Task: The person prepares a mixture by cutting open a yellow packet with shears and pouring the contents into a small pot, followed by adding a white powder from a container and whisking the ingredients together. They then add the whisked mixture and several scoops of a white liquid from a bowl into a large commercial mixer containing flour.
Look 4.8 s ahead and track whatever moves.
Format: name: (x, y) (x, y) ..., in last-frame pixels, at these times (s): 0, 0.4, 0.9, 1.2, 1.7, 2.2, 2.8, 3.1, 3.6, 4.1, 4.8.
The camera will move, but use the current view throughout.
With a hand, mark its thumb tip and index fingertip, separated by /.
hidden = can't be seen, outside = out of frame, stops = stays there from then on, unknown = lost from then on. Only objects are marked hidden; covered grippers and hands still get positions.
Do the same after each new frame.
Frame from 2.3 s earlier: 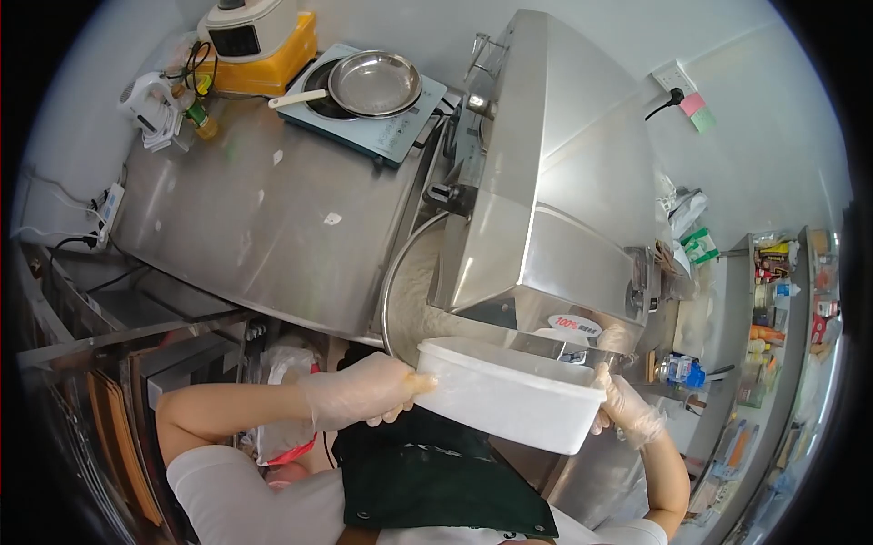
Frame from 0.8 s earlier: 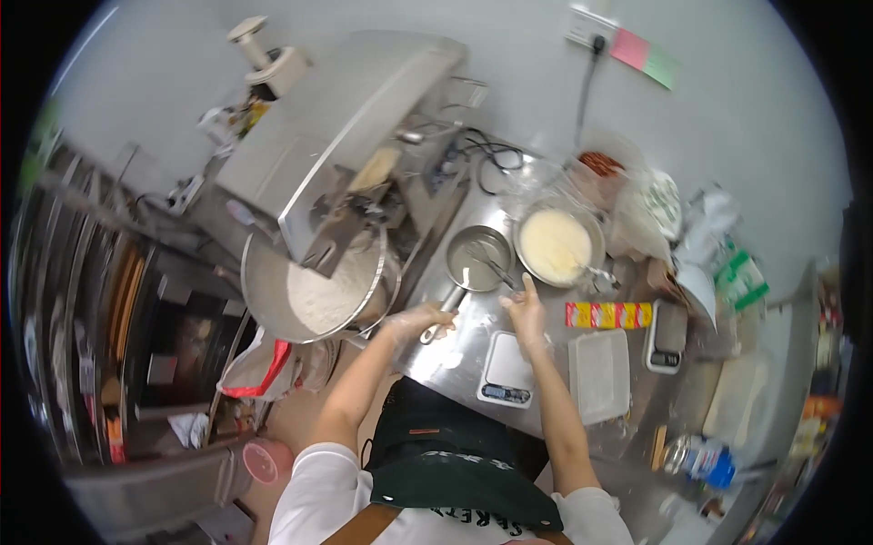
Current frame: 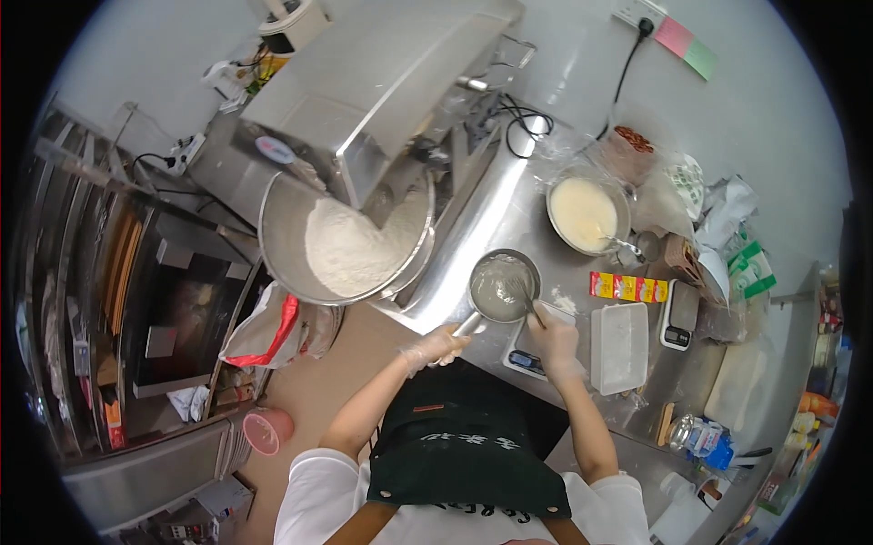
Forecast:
white rectangular plastic container: (619, 347) (619, 347) (619, 347) (615, 346) (661, 357) stops
small metal whisk: (525, 300) (512, 316) (522, 326) (507, 295) stops
pair of yellow and red packets: (611, 286) (611, 286) (611, 286) (621, 286) (619, 298) (615, 314) (624, 326) (628, 321) (631, 302) (632, 299) (613, 338)
pair of yellow and red packets: (651, 290) (651, 290) (651, 290) (651, 290) (644, 287) (618, 318) (611, 337) (611, 334) (617, 329) (632, 280) (632, 280)
left hand: (471, 339)/(469, 336) (467, 341)/(460, 343) (533, 293)/(529, 284) (597, 290)/(597, 281) (602, 305)/(599, 293) (609, 314)/(611, 302) (618, 324)/(621, 317) (625, 319)/(627, 313) (627, 297)/(628, 291) (627, 305)/(621, 291) (605, 338)/(596, 327)
right hand: (527, 320)/(530, 305) (513, 333)/(517, 321) (520, 342)/(553, 314) (587, 376)/(591, 374) (639, 356)/(652, 344) (622, 318)/(622, 309) (627, 329)/(624, 324) (630, 324)/(629, 320) (648, 306)/(644, 306) (644, 295)/(640, 291) (609, 338)/(610, 329)

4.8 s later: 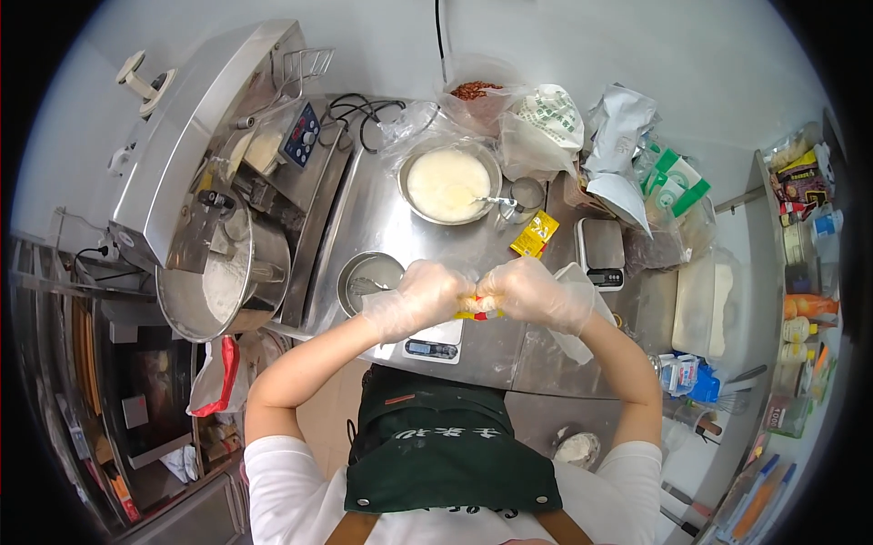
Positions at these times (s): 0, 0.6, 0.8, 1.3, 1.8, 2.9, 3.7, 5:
pair of yellow and red packets: (477, 307) (491, 330) (491, 331) (480, 343) (484, 341) (487, 341) (527, 322) (512, 331)
left hand: (477, 308)/(466, 298) (470, 324)/(472, 311) (473, 334)/(474, 318) (472, 341)/(469, 332) (470, 333)/(471, 329) (494, 324)/(500, 326) (441, 299)/(447, 283) (492, 331)/(496, 324)
right hand: (482, 306)/(482, 297) (495, 310)/(493, 310) (491, 321)/(489, 319) (487, 343)/(481, 332) (494, 330)/(491, 324) (497, 333)/(503, 332) (528, 337)/(535, 342) (618, 331)/(621, 321)

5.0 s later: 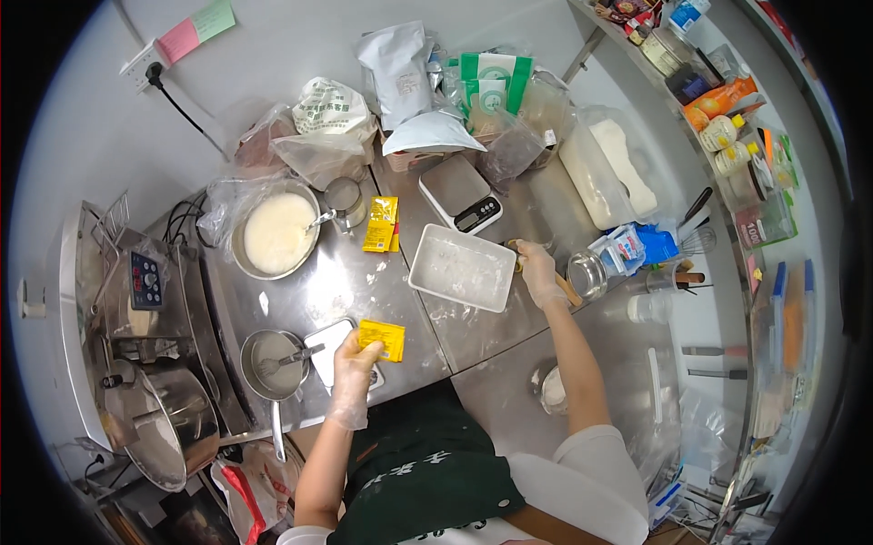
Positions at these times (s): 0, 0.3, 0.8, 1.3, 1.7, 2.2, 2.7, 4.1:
pair of yellow and red packets: (381, 341) (357, 346) (350, 345) (312, 376) (306, 385) (302, 390) (301, 391) (280, 380)
black and yellow kitchen shears: (514, 252) (516, 253) (543, 278) (345, 385) (315, 400) (300, 406) (295, 407) (300, 415)
left hand: (380, 343)/(382, 333) (356, 347)/(357, 337) (348, 348)/(345, 334) (311, 382)/(306, 367) (305, 393)/(298, 381) (302, 398)/(295, 385) (301, 398)/(294, 384) (279, 384)/(290, 366)
right hand: (525, 251)/(523, 240) (517, 260)/(510, 245) (536, 292)/(541, 253) (400, 404)/(380, 355) (375, 410)/(351, 360) (361, 409)/(338, 362) (360, 405)/(338, 361) (280, 376)/(262, 373)

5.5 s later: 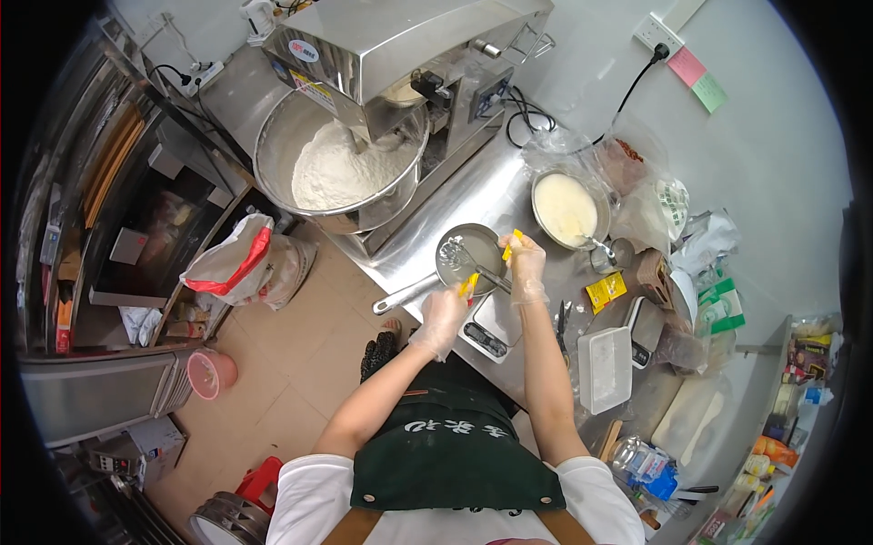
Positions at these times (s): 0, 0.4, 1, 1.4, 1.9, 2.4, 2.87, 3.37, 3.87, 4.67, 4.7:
pair of yellow and red packets: (510, 245) (466, 284) (470, 278) (473, 280) (474, 277) (471, 277) (471, 277) (472, 276) (476, 279) stops
left hand: (468, 287)/(460, 298) (460, 275)/(467, 287) (455, 273)/(454, 266) (459, 279)/(468, 272) (457, 276)/(467, 270) (463, 272)/(466, 270) (460, 274)/(468, 266) (458, 275)/(468, 260) (452, 273)/(464, 258) (454, 270)/(458, 261) (450, 268)/(454, 258)
right hand: (512, 238)/(505, 241) (480, 300)/(476, 280) (479, 285)/(479, 281) (477, 283)/(480, 278) (480, 280)/(483, 268) (483, 280)/(482, 274) (485, 282)/(479, 275) (487, 285)/(484, 277) (491, 291)/(489, 284) stops

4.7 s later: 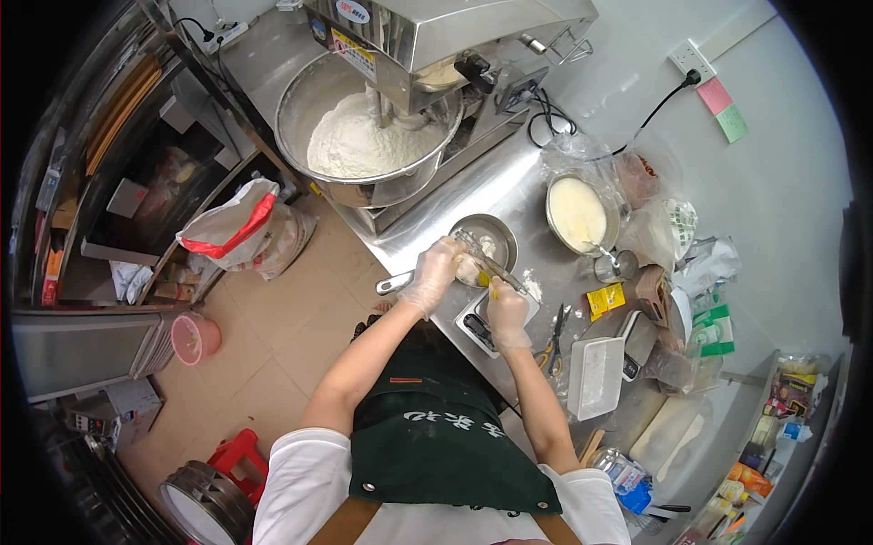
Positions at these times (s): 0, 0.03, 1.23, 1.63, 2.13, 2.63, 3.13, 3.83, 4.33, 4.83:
pair of yellow and red packets: (482, 275) (481, 275) (483, 272) (486, 275) (485, 272) (484, 271) (487, 274) (486, 275) (482, 265) (472, 250)
left hand: (461, 260)/(466, 251) (457, 257)/(462, 247) (473, 270)/(477, 264) (455, 261)/(466, 241) (457, 266)/(467, 252) (474, 272)/(487, 262) (453, 259)/(460, 232) (444, 265)/(452, 242) (473, 271)/(481, 260) (460, 257)/(461, 248)
right hand: (495, 285)/(493, 277) (495, 286)/(493, 278) (492, 280)/(493, 276) (495, 287)/(497, 283) (496, 288)/(498, 280) (493, 280)/(491, 273) (494, 286)/(495, 284) (501, 288)/(498, 291) (496, 280)/(495, 264) (494, 264)/(505, 236)

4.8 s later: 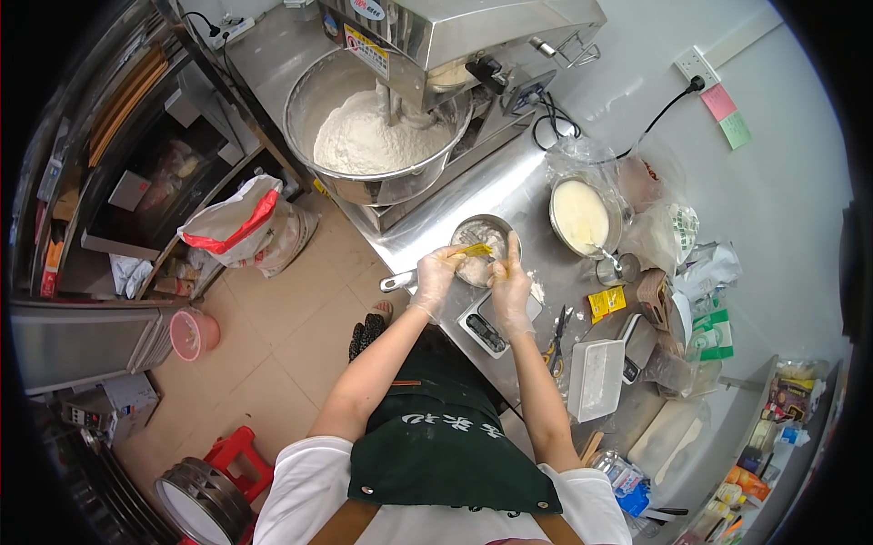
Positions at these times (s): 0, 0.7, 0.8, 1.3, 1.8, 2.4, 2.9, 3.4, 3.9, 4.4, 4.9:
pair of yellow and red packets: (476, 251) (491, 238) (490, 237) (493, 237) (493, 238) (491, 244) (507, 253) (517, 255) (516, 264) (518, 252) (521, 233)
left hand: (464, 257)/(465, 248) (477, 244)/(480, 235) (477, 243)/(480, 235) (480, 243)/(483, 234) (481, 245)/(484, 236) (483, 251)/(490, 241) (412, 261)/(411, 244) (350, 275)/(353, 261) (309, 297)/(309, 283) (308, 314)/(306, 302) (261, 355)/(260, 347)
right hand: (498, 265)/(509, 237) (496, 251)/(507, 224) (491, 252)/(501, 226) (503, 250)/(513, 228) (505, 254)/(512, 233) (504, 249)/(502, 231) (520, 259)/(519, 248) (532, 264)/(529, 253) (529, 264)/(526, 256) (534, 261)/(531, 253) (521, 249)/(517, 255)

